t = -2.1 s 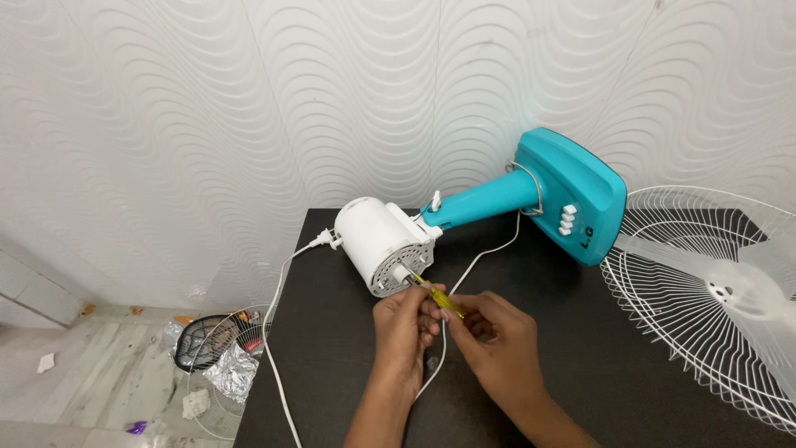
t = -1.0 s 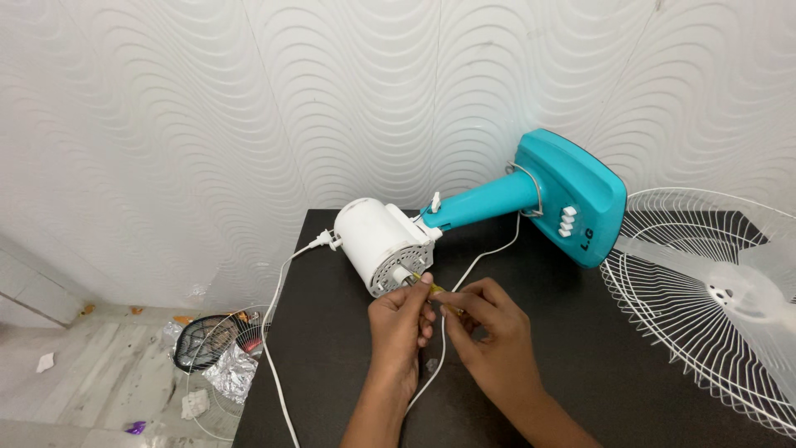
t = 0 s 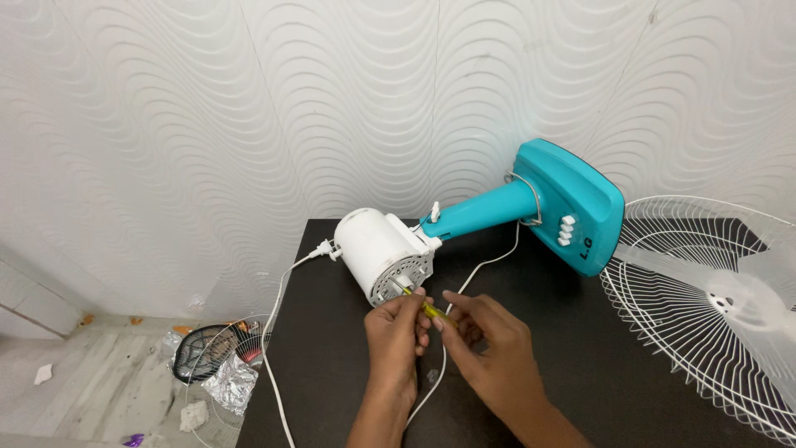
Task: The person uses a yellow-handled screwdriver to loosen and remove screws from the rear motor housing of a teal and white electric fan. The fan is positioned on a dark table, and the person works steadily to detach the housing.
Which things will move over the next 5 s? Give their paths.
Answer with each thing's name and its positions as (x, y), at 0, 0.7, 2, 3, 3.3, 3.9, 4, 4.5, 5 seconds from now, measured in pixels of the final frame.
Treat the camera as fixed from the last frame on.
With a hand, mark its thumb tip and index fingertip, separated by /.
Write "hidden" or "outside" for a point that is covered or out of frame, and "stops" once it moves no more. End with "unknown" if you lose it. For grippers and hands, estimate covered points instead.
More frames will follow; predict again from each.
right hand: (443, 327)/(448, 296) (446, 327)/(452, 316) (447, 323)/(444, 305) (446, 328)/(451, 295) (447, 328)/(441, 308) (450, 324)/(447, 303) (450, 327)/(444, 306) (450, 326)/(447, 313) (448, 325)/(446, 298)

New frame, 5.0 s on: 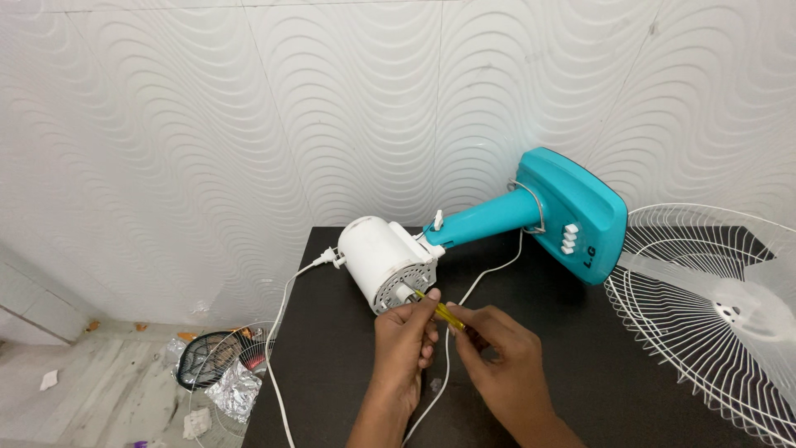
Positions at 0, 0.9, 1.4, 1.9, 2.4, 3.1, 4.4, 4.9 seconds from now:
yellow-handled screwdriver: (443, 312) (442, 313) (440, 313) (457, 287) (438, 273) (415, 246) (411, 240) (416, 242)
left hand: (433, 294)/(434, 321) (435, 297)/(438, 324) (431, 297)/(433, 323) (406, 301)/(397, 291) (419, 326)/(389, 260) stops
right hand: (453, 332)/(451, 305) (452, 338)/(448, 317) (448, 338)/(454, 306) (467, 300)/(470, 280) (443, 275)/(445, 267) (413, 245)/(408, 219) (406, 236)/(406, 214) (415, 238)/(415, 221)

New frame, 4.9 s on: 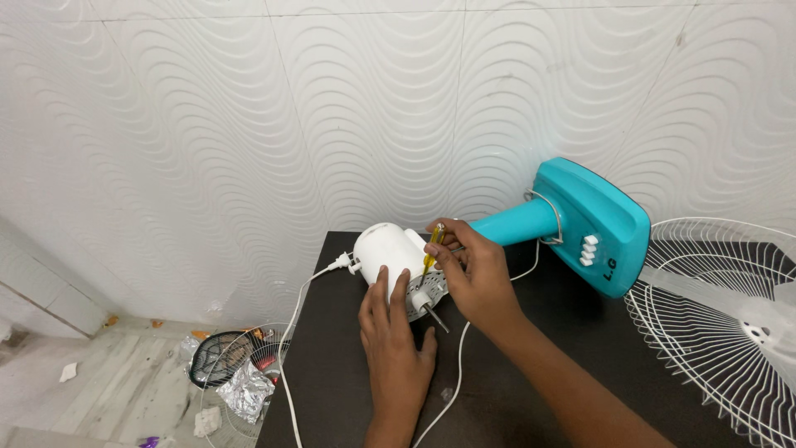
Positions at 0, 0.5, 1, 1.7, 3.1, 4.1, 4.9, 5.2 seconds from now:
yellow-handled screwdriver: (432, 251) (430, 258) (440, 272) (440, 326) (441, 333) (444, 332) (447, 324) (453, 330)
left hand: (432, 336)/(404, 270) (432, 336)/(405, 272) (433, 337)/(404, 273) (450, 321)/(452, 343) (436, 313)/(442, 338) (440, 318)/(444, 339) (444, 317)/(447, 333) (447, 317)/(451, 341)
right hand: (430, 247)/(431, 229) (425, 257)/(429, 239) (434, 265)/(444, 259) (461, 334)/(455, 331) (452, 359)/(447, 336) (451, 354)/(450, 335) (464, 346)/(455, 324) (457, 354)/(458, 331)

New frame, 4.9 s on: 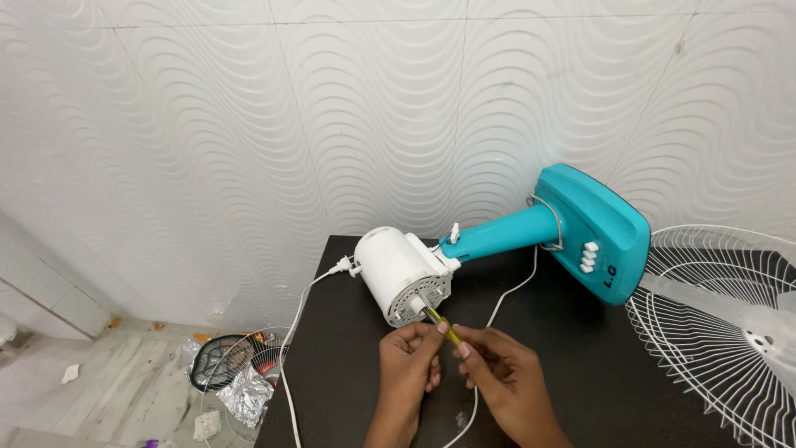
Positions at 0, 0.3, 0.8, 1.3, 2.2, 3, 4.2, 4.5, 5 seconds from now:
right hand: (462, 352)/(454, 330) (456, 360)/(457, 337) (456, 361)/(467, 320) (457, 367)/(453, 354) (458, 360)/(460, 341) (456, 355)/(464, 322) (464, 364)/(451, 352) (459, 358)/(458, 335) (453, 367)/(459, 327)

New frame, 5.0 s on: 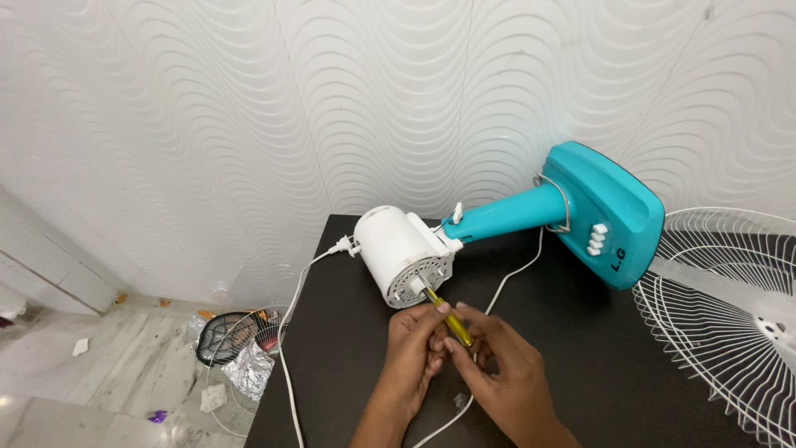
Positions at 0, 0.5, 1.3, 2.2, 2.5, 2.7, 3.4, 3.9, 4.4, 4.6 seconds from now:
yellow-handled screwdriver: (449, 317) (447, 315) (458, 259) (438, 249) (429, 236) (430, 234) (424, 236) (441, 240) (469, 301) (469, 313)
left hand: (443, 301)/(451, 323) (448, 301)/(461, 319) (407, 320)/(394, 259) (415, 317)/(397, 257) (416, 318)/(396, 257) (416, 317)/(396, 257) (415, 319)/(400, 260) (414, 320)/(401, 260) (397, 308)/(400, 261) (405, 309)/(403, 264)
right hand: (453, 348)/(460, 308) (453, 350)/(450, 325) (458, 259)/(454, 251) (427, 253)/(436, 247) (416, 225)/(435, 233) (420, 222)/(438, 232) (411, 227)/(429, 230) (438, 221)/(442, 227) (469, 295)/(473, 298) (470, 310)/(460, 299)

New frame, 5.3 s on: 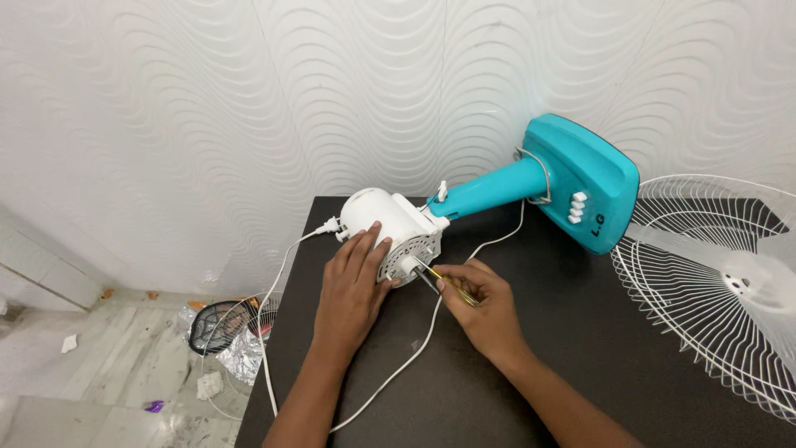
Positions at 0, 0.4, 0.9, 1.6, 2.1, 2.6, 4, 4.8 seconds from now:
yellow-handled screwdriver: (448, 284) (444, 282) (445, 282) (442, 279) (444, 276) (442, 273) (438, 272) (449, 268)
right hand: (439, 286)/(434, 272) (436, 286)/(430, 269) (436, 283)/(432, 266) (431, 280)/(430, 265) (432, 276)/(433, 267) (429, 276)/(432, 265) (426, 274)/(430, 267) (436, 275)/(449, 265)

